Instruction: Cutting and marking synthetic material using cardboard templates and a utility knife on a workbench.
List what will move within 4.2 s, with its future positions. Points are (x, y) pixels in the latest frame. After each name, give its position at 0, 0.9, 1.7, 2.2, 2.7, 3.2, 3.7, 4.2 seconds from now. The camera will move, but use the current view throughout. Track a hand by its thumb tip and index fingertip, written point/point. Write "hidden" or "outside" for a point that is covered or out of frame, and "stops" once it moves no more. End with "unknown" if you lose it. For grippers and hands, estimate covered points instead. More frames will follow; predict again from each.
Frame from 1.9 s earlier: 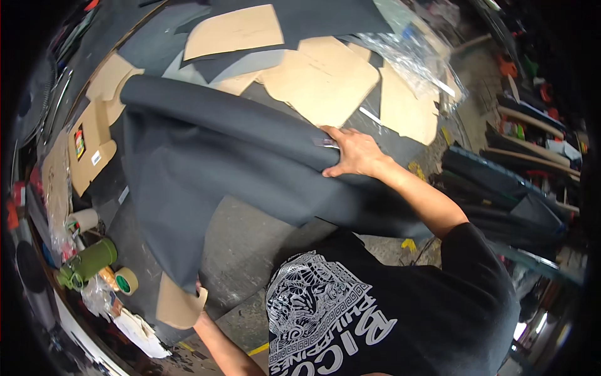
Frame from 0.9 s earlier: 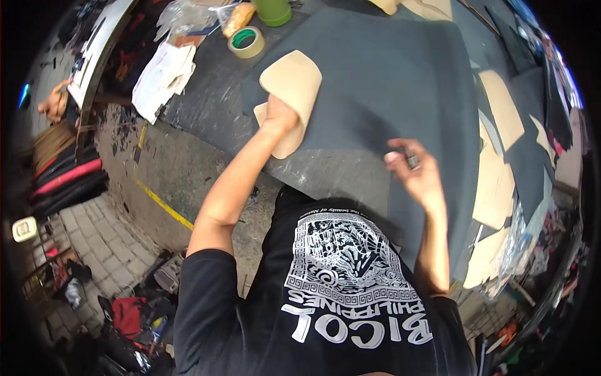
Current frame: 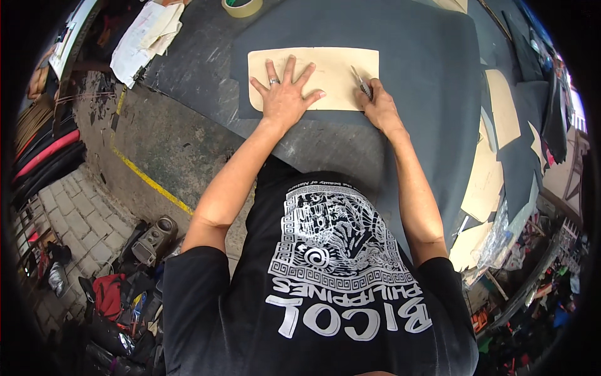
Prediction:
roll of dark synthetic leather: (451, 132) (451, 132) (451, 132) (451, 132) (451, 132) (445, 237) (395, 183) (429, 183)
rounded rectangular cardboard template: (315, 79) (322, 90) (322, 90) (322, 90) (310, 155) (496, 205) (516, 174) (516, 174)
utility knife: (362, 85) (251, 49) (406, 60) (397, 133) (436, 213) hidden hidden hidden
dark synthetic leather piece: hidden hidden hidden (389, 92) (258, 120) (516, 209) (529, 191) (529, 191)
left hand: (324, 95)/(312, 66) (298, 92)/(271, 67) (296, 92)/(290, 63) (294, 86)/(290, 47) (319, 97)/(342, 96) (523, 217)/(525, 211) (494, 180)/(504, 164) (459, 167)/(438, 150)
right hand: (358, 93)/(365, 89) (257, 52)/(263, 45) (404, 64)/(408, 58) (393, 134)/(399, 144) (430, 213)/(431, 219) (447, 233)/(452, 233) (366, 325)/(357, 334) (365, 306)/(352, 299)

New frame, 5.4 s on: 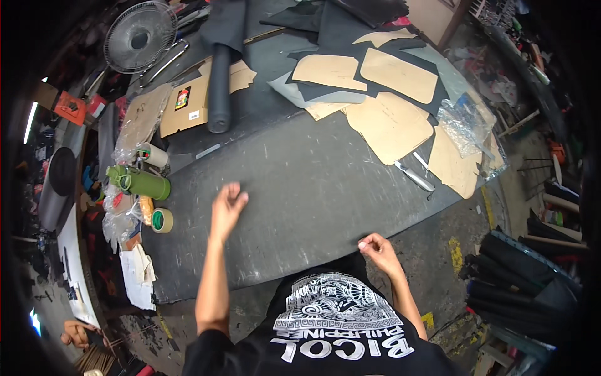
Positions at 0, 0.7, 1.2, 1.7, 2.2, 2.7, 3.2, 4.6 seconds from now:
light grey synthetic sheet: (299, 94) (299, 94) (299, 94) (308, 76) (306, 167) (307, 198) (303, 207) (314, 217)
left hand: (247, 199)/(236, 186) (288, 185)/(279, 176) (290, 97)/(267, 101) (284, 88)/(264, 89) (264, 202)/(249, 200) (255, 230)/(253, 241) (278, 227)/(273, 216) (253, 205)/(236, 195)
right hand: (361, 243)/(362, 244) (333, 150)/(337, 149) (328, 106)/(327, 103) (340, 58)/(343, 59) (310, 155)/(310, 153) (273, 250)/(279, 235) (274, 249)/(271, 234) (340, 174)/(343, 163)

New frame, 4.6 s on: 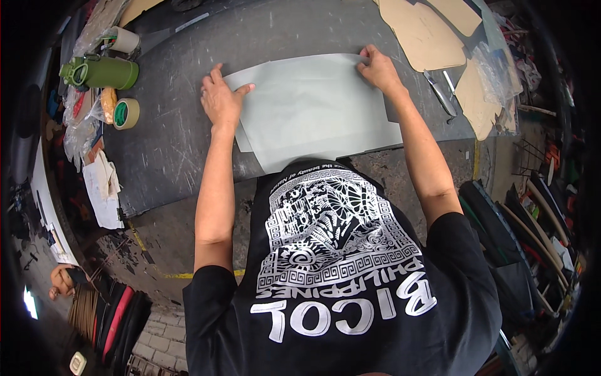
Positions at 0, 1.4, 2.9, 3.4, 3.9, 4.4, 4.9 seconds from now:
light grey synthetic sheet: (310, 108) (307, 106) (322, 142) stops
dark synthetic leather piece: hidden hidden outside outside (293, 91) (305, 105) (308, 103)
rounded rectangular cardboard template: hidden hidden outside outside (378, 70) (362, 76) (421, 11)
left hand: (246, 83)/(225, 71) (251, 93)/(245, 82) (264, 112)/(247, 89) (262, 113)/(248, 91) (239, 89)/(240, 88) (242, 101)/(236, 94) (236, 99)/(229, 88)
right hand: (359, 65)/(363, 55) (351, 78)/(369, 65) outside outside (304, 131)/(308, 140) (376, 80)/(399, 59) (429, 18)/(432, 18)

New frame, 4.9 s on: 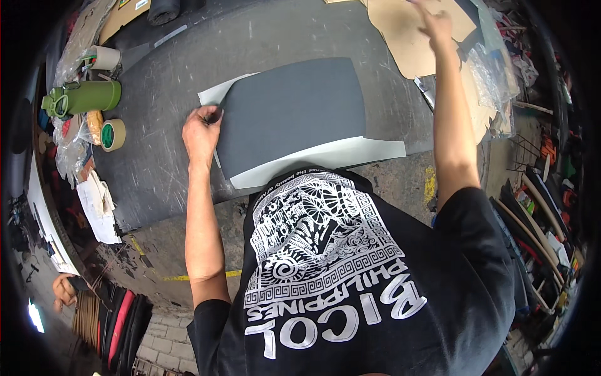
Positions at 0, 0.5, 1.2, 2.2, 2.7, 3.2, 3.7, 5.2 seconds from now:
dark synthetic leather piece: (291, 113) (272, 112) (284, 113) (280, 117) (188, 103) stops
rounded rectangular cardboard template: (413, 9) hidden hidden outside outside outside outside hidden
dark synthetic leather piece: outside outside outside outside outside outside (291, 89) (283, 122)
left hand: (217, 115)/(209, 104) (204, 107)/(196, 97) (213, 99)/(200, 95) (209, 111)/(191, 99) (223, 118)/(210, 107) (220, 112)/(213, 106) (224, 110)/(214, 109) (208, 116)/(190, 109)
right hand: (422, 17)/(425, 17) (342, 103)/(358, 91) (353, 119)/(367, 108) (351, 82)/(358, 73) outside unknown

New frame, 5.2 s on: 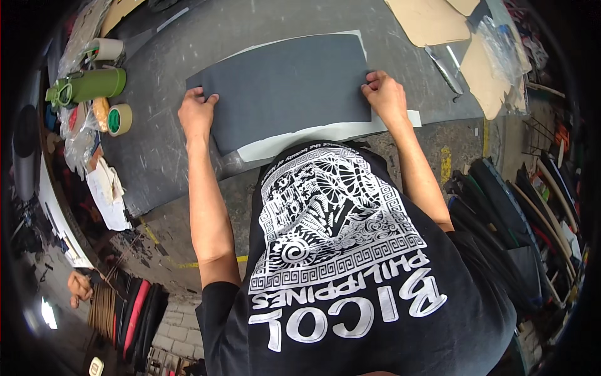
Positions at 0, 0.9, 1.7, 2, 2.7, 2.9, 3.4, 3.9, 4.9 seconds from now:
rounded rectangular cardboard template: hidden hidden outside outside (284, 87) (291, 88) (287, 85) (289, 82) (287, 79)
dark synthetic leather piece: (291, 92) (289, 91) (298, 121) stops
left hand: (215, 95)/(198, 90) (212, 95)/(198, 90) (246, 84)/(235, 78) (226, 50)/(309, 36) (232, 113)/(225, 94) (235, 109)/(228, 95) (234, 101)/(225, 90) (232, 99)/(223, 88) (226, 98)/(218, 87)
right hand: (365, 87)/(371, 79) (364, 87)/(370, 79) outside (301, 7)/outside (353, 95)/(351, 93) (355, 95)/(356, 89) (354, 91)/(356, 85) (352, 90)/(348, 73) (352, 89)/(345, 70)

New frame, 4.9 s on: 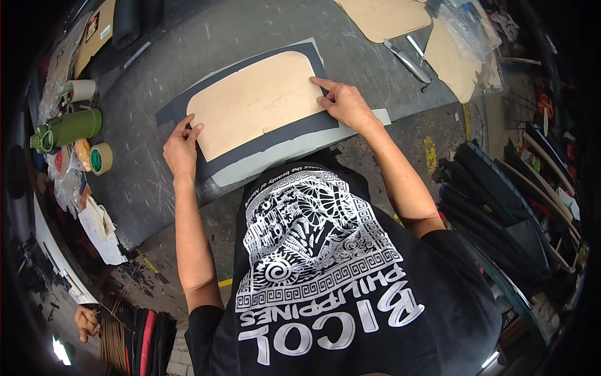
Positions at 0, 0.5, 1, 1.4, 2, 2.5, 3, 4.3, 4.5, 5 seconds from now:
rounded rectangular cardboard template: (255, 102) (266, 92) (232, 110) (232, 110) (232, 110) (232, 110) (232, 110) (253, 103) (249, 105) (247, 104)
dark synthetic leather piece: (268, 139) (268, 139) (268, 139) (268, 139) (268, 139) (268, 139) (269, 144) (286, 126) (283, 128) (273, 130)
tape-wrapped metal weight bar: hidden (502, 75) (502, 73) (502, 72) (474, 82) (209, 126) (231, 122) stops
left hand: (199, 128)/(190, 117) (247, 129)/(232, 98) (226, 141)/(208, 109) (219, 144)/(205, 112) (217, 139)/(188, 113) (226, 136)/(172, 112) (185, 136)/(169, 123) (211, 113)/(208, 110) (204, 113)/(201, 111) (191, 124)/(183, 118)
right hand: (325, 100)/(316, 80) (327, 97)/(318, 80) (485, 84)/(497, 92) (494, 82)/(497, 86) (506, 108)/(505, 88) (279, 108)/(272, 85) (301, 80)/(304, 63) (321, 73)/(327, 64) (320, 74)/(326, 65) (320, 80)/(324, 71)

